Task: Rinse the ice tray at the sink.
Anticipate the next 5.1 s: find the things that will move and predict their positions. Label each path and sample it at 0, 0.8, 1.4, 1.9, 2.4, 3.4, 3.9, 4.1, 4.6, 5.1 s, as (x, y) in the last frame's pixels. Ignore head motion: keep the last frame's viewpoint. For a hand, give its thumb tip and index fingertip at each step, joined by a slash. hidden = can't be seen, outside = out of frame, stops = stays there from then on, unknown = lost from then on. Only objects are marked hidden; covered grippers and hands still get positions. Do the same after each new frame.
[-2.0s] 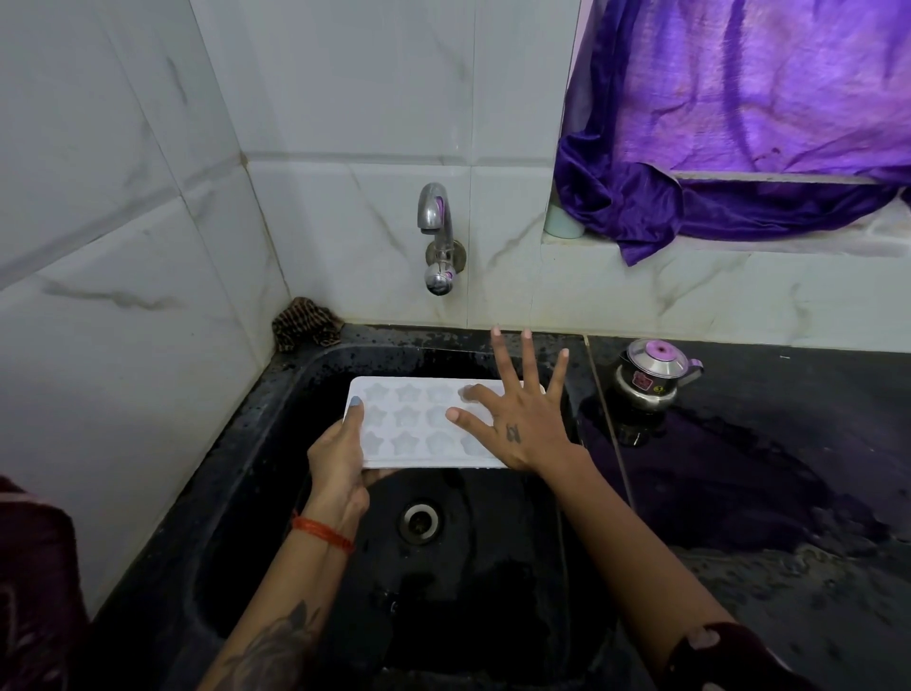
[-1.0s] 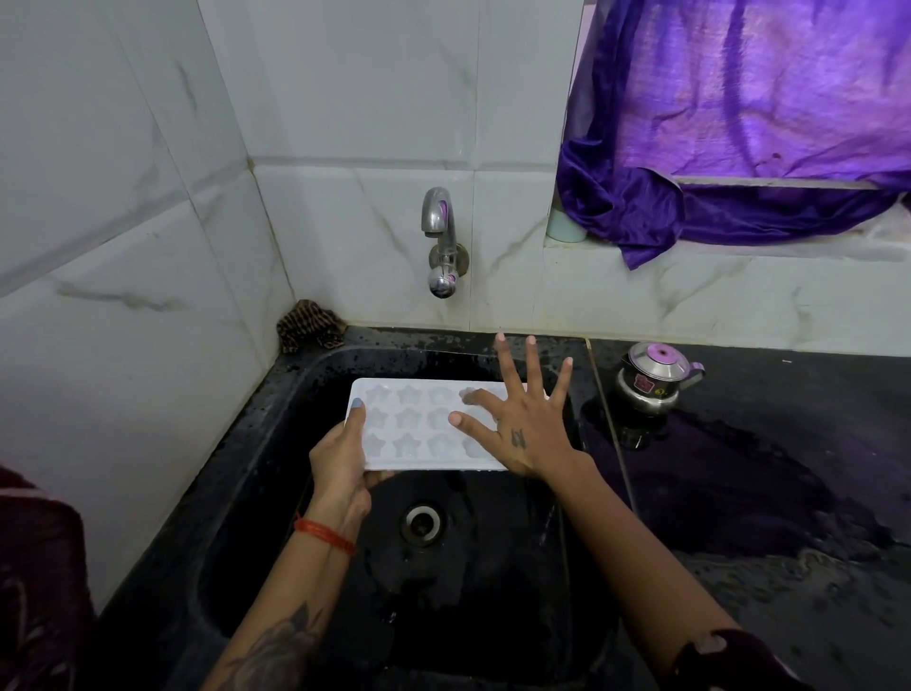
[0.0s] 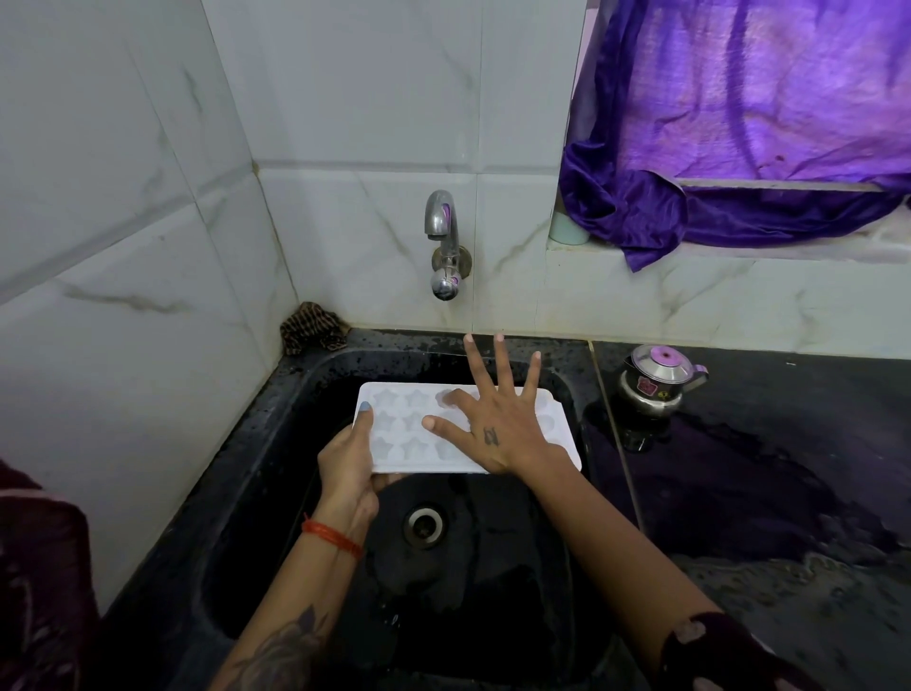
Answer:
right hand: (423, 415)/(433, 398) (429, 415)/(443, 399) (431, 416)/(438, 403) (430, 417)/(435, 400) (435, 416)/(443, 401) (403, 418)/(410, 406) (405, 416)/(408, 404) (409, 415)/(410, 408) (407, 412)/(411, 402) (381, 407)/(389, 397)

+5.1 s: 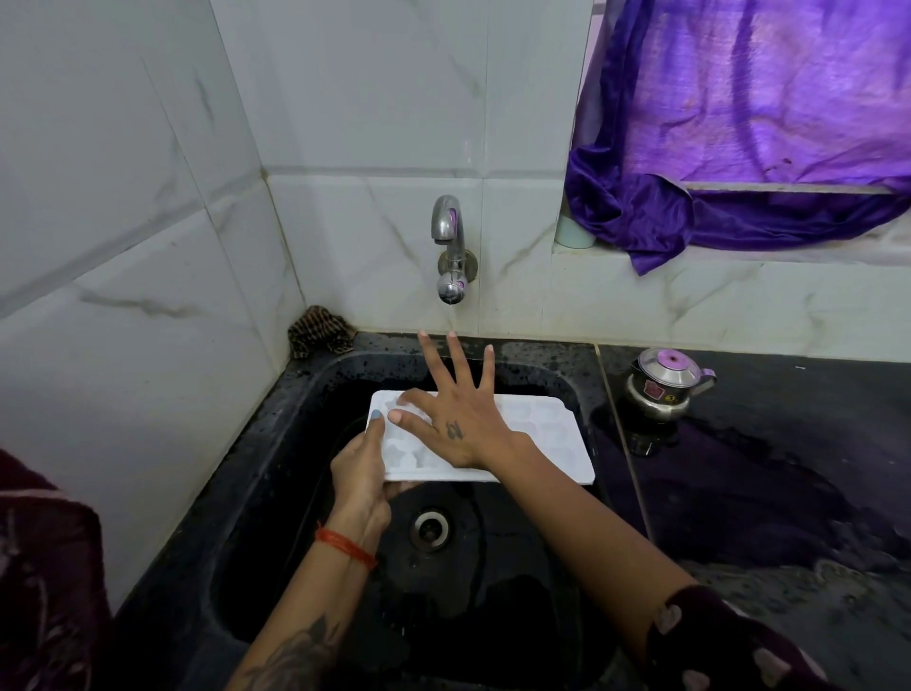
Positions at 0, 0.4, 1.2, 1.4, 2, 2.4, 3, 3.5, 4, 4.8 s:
white plastic ice tray: (475, 436) (476, 435) (480, 439) (480, 438) (477, 440) (462, 438) (442, 433) stops
left hand: (385, 409)/(397, 419) (386, 406)/(400, 418) (389, 408)/(402, 419) (389, 406)/(404, 419) (386, 410)/(399, 421) (372, 411)/(386, 422) (351, 414)/(363, 425) stops
right hand: (388, 410)/(396, 400) (388, 414)/(391, 406) (385, 415)/(388, 408) (382, 423)/(391, 407) (386, 418)/(390, 410) (412, 413)/(412, 394) (505, 427)/(519, 425) (504, 427)/(510, 431) (502, 429)/(504, 423) (505, 428)/(503, 418)

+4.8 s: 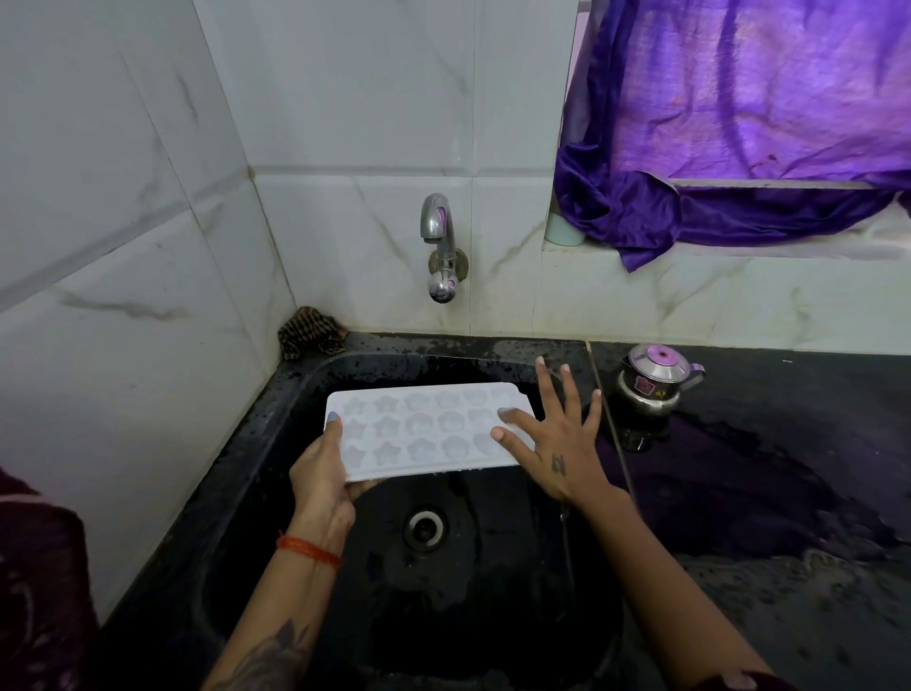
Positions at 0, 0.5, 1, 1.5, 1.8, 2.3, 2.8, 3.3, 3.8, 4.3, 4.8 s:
right hand: (497, 427)/(496, 417) (498, 426)/(511, 430) (497, 427)/(500, 427) (491, 425)/(502, 411) (472, 432)/(477, 420) (467, 431)/(481, 430) (470, 437)/(468, 421) (469, 441)/(483, 428) (471, 440)/(477, 429) (465, 434)/(474, 417) (443, 441)/(444, 420)

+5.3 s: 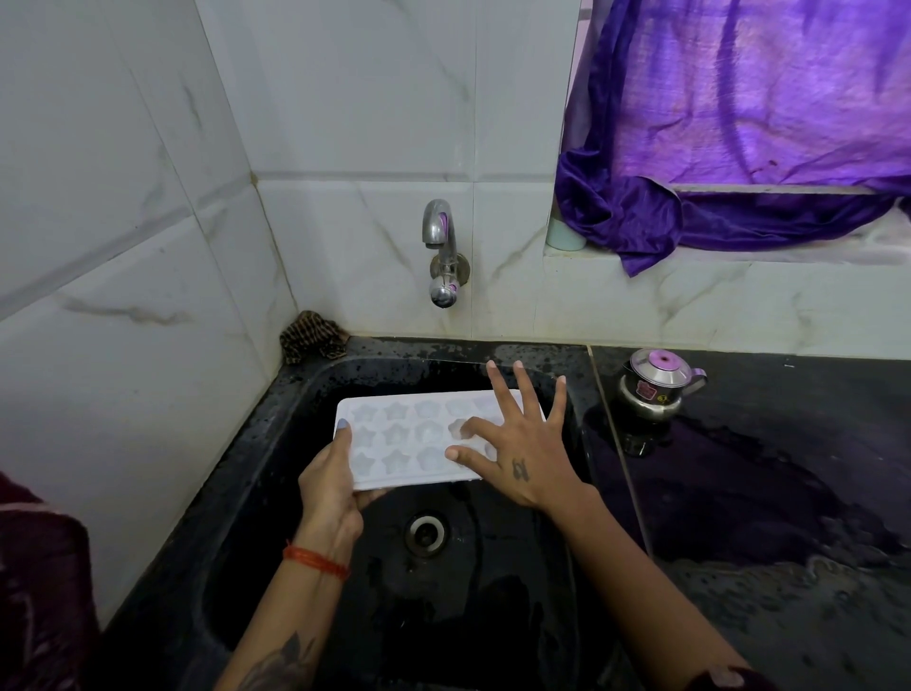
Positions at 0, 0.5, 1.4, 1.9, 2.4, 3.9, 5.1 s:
white plastic ice tray: (444, 437) (444, 439) (453, 440) (455, 441) (457, 442) (462, 448) (466, 451)
left hand: (353, 417)/(364, 427) (353, 418)/(364, 429) (357, 418)/(371, 428) (360, 416)/(373, 428) (362, 418)/(375, 430) (368, 425)/(382, 436) (372, 424)/(388, 435)
right hand: (448, 444)/(459, 430) (445, 451)/(449, 434) (421, 451)/(435, 438) (423, 453)/(433, 441) (425, 456)/(422, 436) (422, 451)/(427, 425) (405, 465)/(400, 442)

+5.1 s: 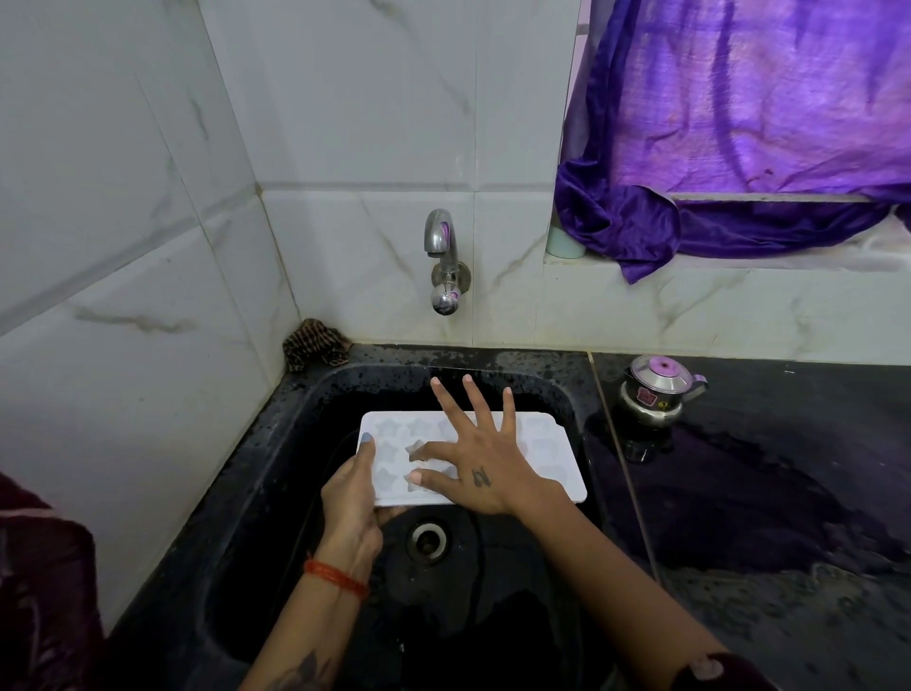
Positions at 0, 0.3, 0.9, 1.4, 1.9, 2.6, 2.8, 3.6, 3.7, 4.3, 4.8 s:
white plastic ice tray: (468, 457) (472, 459) (469, 458) (473, 458) (476, 460) (473, 461) (472, 460) (438, 442) (438, 443) (437, 440) (432, 437)
left hand: (374, 430)/(390, 441) (376, 433)/(393, 444) (375, 434)/(392, 447) (382, 434)/(400, 447) (382, 434)/(400, 446) (383, 437)/(398, 447) (379, 436)/(396, 447) (348, 424)/(358, 431) (348, 425)/(358, 434) (344, 423)/(356, 431) (340, 424)/(352, 432)
right hand: (407, 471)/(403, 449) (405, 475)/(411, 459) (405, 469)/(410, 449) (377, 466)/(378, 450) (379, 472)/(387, 455) (381, 475)/(381, 458) (385, 475)/(383, 452) (513, 460)/(530, 450) (511, 464)/(525, 456) (510, 458)/(522, 464) (509, 450)/(509, 445)

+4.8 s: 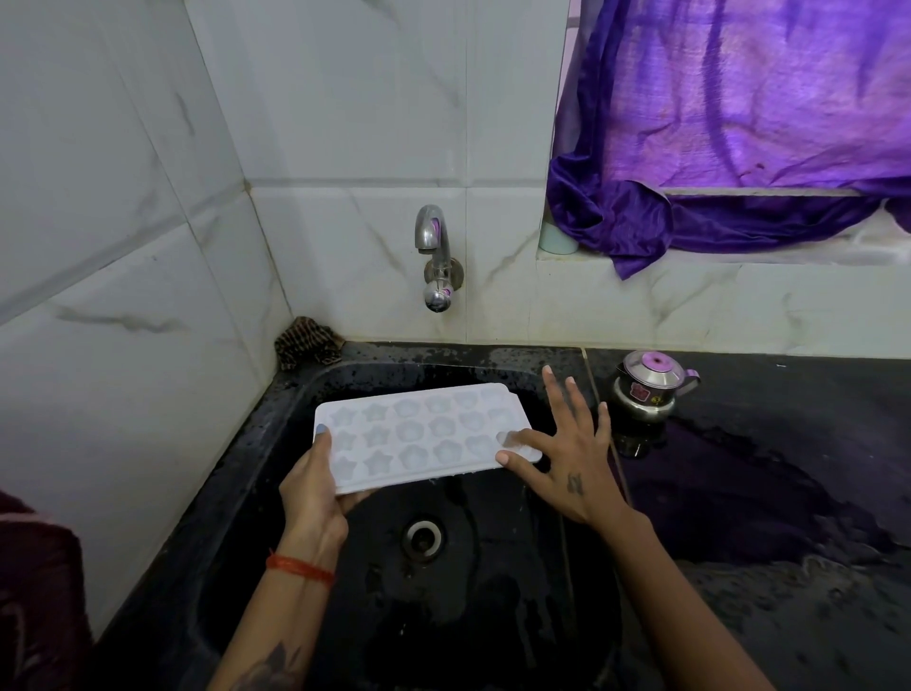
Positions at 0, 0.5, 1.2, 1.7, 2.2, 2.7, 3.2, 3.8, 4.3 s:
right hand: (501, 447)/(502, 442) (502, 458)/(507, 463) (498, 452)/(496, 444) (500, 460)/(513, 459) (471, 454)/(474, 448) (471, 461)/(487, 464) (472, 452)/(479, 453) (473, 455)/(491, 463) (476, 457)/(475, 460)

